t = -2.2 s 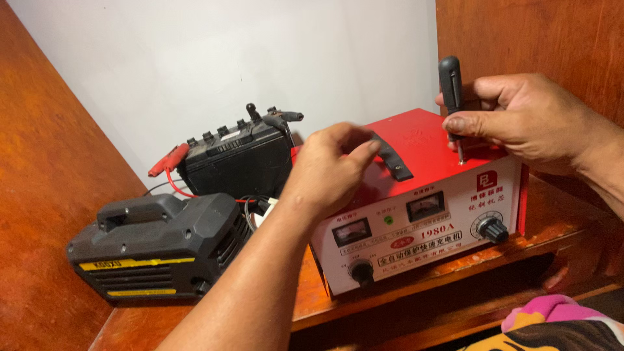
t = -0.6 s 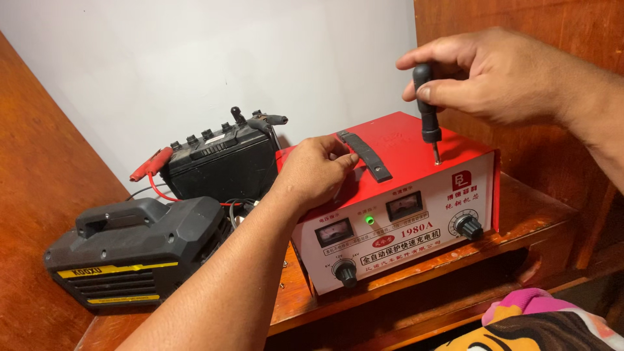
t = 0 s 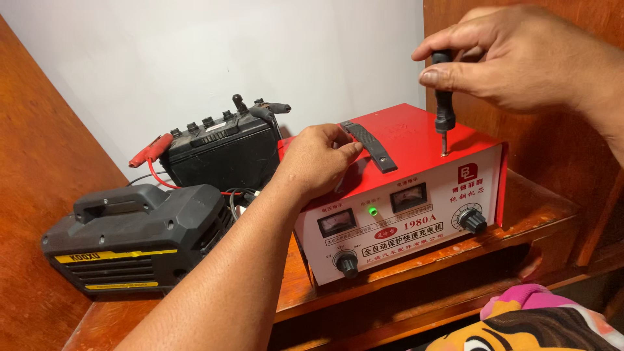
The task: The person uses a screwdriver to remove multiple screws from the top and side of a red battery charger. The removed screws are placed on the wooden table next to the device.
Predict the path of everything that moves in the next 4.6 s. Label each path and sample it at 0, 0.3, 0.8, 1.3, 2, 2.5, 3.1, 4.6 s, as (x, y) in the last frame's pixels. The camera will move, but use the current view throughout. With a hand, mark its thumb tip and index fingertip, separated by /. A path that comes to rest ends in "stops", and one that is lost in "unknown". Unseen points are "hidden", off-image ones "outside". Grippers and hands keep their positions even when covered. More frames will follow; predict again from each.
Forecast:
black-handled screwdriver: (444, 100) (444, 98) (437, 102) (440, 100) (434, 106) (432, 104) (438, 102) (445, 98)
left hand: (358, 145)/(348, 147) (357, 146)/(347, 145) (379, 161)/(369, 143) (403, 110)/(397, 90) (407, 100)/(416, 80) (369, 119)/(365, 110) (293, 120)/(301, 127) (282, 202)/(295, 204)
right hand: (442, 80)/(432, 60) (439, 72)/(419, 57) (431, 81)/(424, 56) (431, 85)/(421, 58) (427, 86)/(412, 61) (421, 91)/(416, 63) (427, 84)/(419, 55) (444, 69)/(435, 45)

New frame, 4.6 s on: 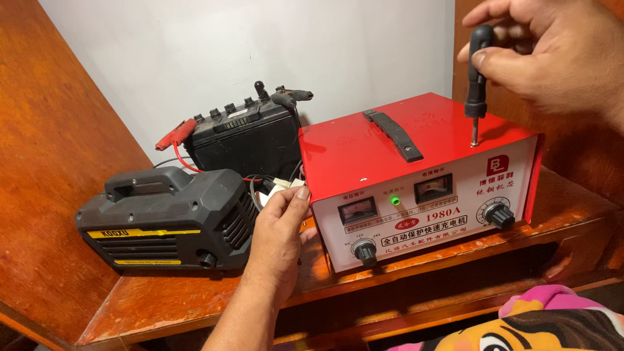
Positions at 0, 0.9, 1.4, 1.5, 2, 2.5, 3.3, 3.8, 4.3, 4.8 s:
black-handled screwdriver: (478, 83) (464, 89) (464, 88) (465, 88) (333, 109) (336, 115) (322, 117) (324, 118) (306, 116) (226, 229)
left hand: (303, 188)/(314, 191) (353, 138)/(346, 139) (484, 85)/(476, 79) (473, 90)/(461, 97) (343, 105)/(340, 111) (346, 113)/(344, 119) (328, 114)/(325, 118) (330, 115)/(328, 120) (313, 109)/(311, 115) (235, 225)/(230, 223)
right hand: (478, 52)/(469, 27) (459, 67)/(457, 42) (474, 53)/(454, 34) (476, 58)/(457, 30) (473, 146)/(484, 144) (477, 144)/(483, 143) (477, 145)/(479, 146) (478, 143)/(476, 137) (487, 143)/(489, 145) (312, 259)/(314, 261)

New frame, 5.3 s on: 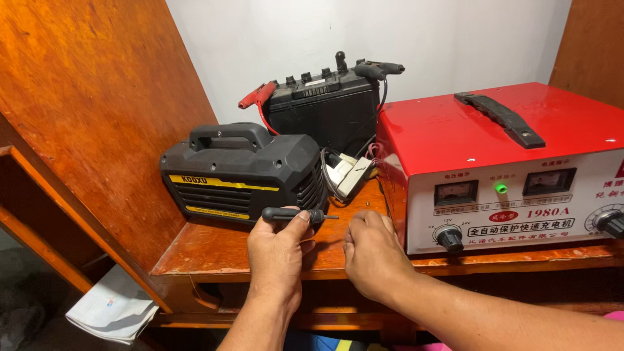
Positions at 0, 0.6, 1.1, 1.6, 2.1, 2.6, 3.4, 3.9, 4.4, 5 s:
black-handled screwdriver: (298, 214) (305, 216) (302, 212) (301, 201) (343, 180) (354, 170) (368, 192) (377, 200) (382, 175) (376, 146)
left hand: (305, 213)/(304, 213) (313, 213)/(310, 214) (309, 211)/(307, 210) (306, 200)/(304, 197) (351, 182)/(350, 167) (361, 169)/(360, 160) (378, 190)/(379, 177) (393, 200)/(391, 186) (399, 167)/(395, 157) (391, 133)/(382, 127)
right hand: (348, 245)/(350, 241) (347, 242)/(351, 242) (349, 244)/(353, 233) (356, 267)/(350, 230) (448, 186)/(446, 172) (600, 111)/outside (570, 123)/outside (572, 123)/outside outside/(621, 117) (620, 109)/(588, 119)

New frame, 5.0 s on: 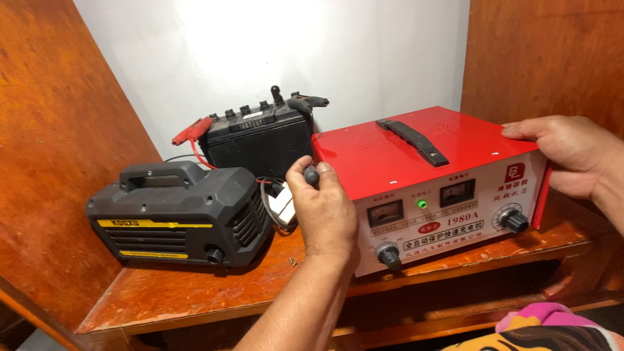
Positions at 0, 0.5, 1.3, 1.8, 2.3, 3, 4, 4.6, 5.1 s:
black-handled screwdriver: (312, 175) (301, 175) (317, 169) (309, 173) (331, 147) (302, 140) (355, 176) (330, 157) (304, 192)
red battery charger: (429, 185) (436, 187) (450, 182) (446, 185) (469, 176) (425, 180) (413, 192) (434, 187) (420, 187)
left hand: (323, 163)/(316, 157) (311, 166)/(306, 160) (327, 155)/(323, 154) (320, 159)/(318, 158) (346, 139)/(338, 134) (315, 131)/(315, 132) (370, 170)/(350, 161) (347, 148)/(342, 138) (319, 182)/(319, 175)
right hand: (509, 127)/(490, 135) (529, 132)/(504, 142) (527, 126)/(495, 139) (518, 118)/(499, 128) (525, 115)/(494, 126) (513, 125)/(489, 130) (516, 132)/(501, 137) (541, 135)/(531, 139) (504, 142)/(487, 130)

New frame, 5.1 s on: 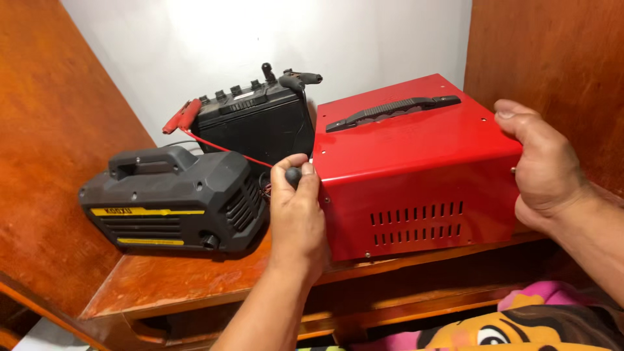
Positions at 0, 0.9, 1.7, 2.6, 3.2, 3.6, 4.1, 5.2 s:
black-handled screwdriver: (293, 175) (277, 176) (255, 158) (270, 242) (293, 261) (294, 256) (301, 248) (309, 241)
red battery charger: (414, 168) (400, 177) (403, 171) (416, 188) stops
left hand: (308, 165)/(309, 157) (288, 165)/(292, 158) (258, 149)/(261, 148) (286, 239)/(282, 225) (303, 257)/(289, 252) (288, 253)/(306, 262) (298, 250)/(314, 264) (314, 231)/(312, 248)
right hand: (504, 118)/(487, 104) (489, 143)/(464, 116) (486, 145)/(467, 118) (403, 234)/(395, 228) (308, 254)/(295, 267) (309, 254)/(293, 267) (310, 245)/(298, 257) (338, 223)/(323, 230)

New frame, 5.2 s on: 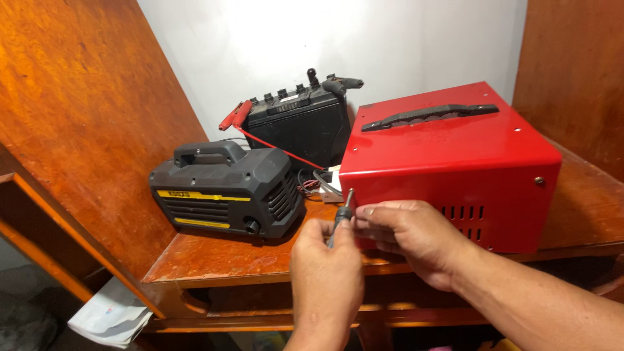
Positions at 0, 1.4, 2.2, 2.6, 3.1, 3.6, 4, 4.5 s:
black-handled screwdriver: (340, 222) (336, 235) (345, 228) (340, 225) (340, 223) stops
left hand: (346, 213)/(343, 230) (337, 231)/(344, 251) (350, 224)/(346, 234) (346, 222)/(343, 231) (343, 218)/(347, 227) (345, 217)/(347, 228) (342, 215)/(355, 233) (343, 215)/(352, 230)
right hand: (368, 212)/(354, 218) (379, 245)/(373, 242) (368, 226)/(357, 233) (352, 223)/(338, 235) (349, 219)/(338, 235) stops

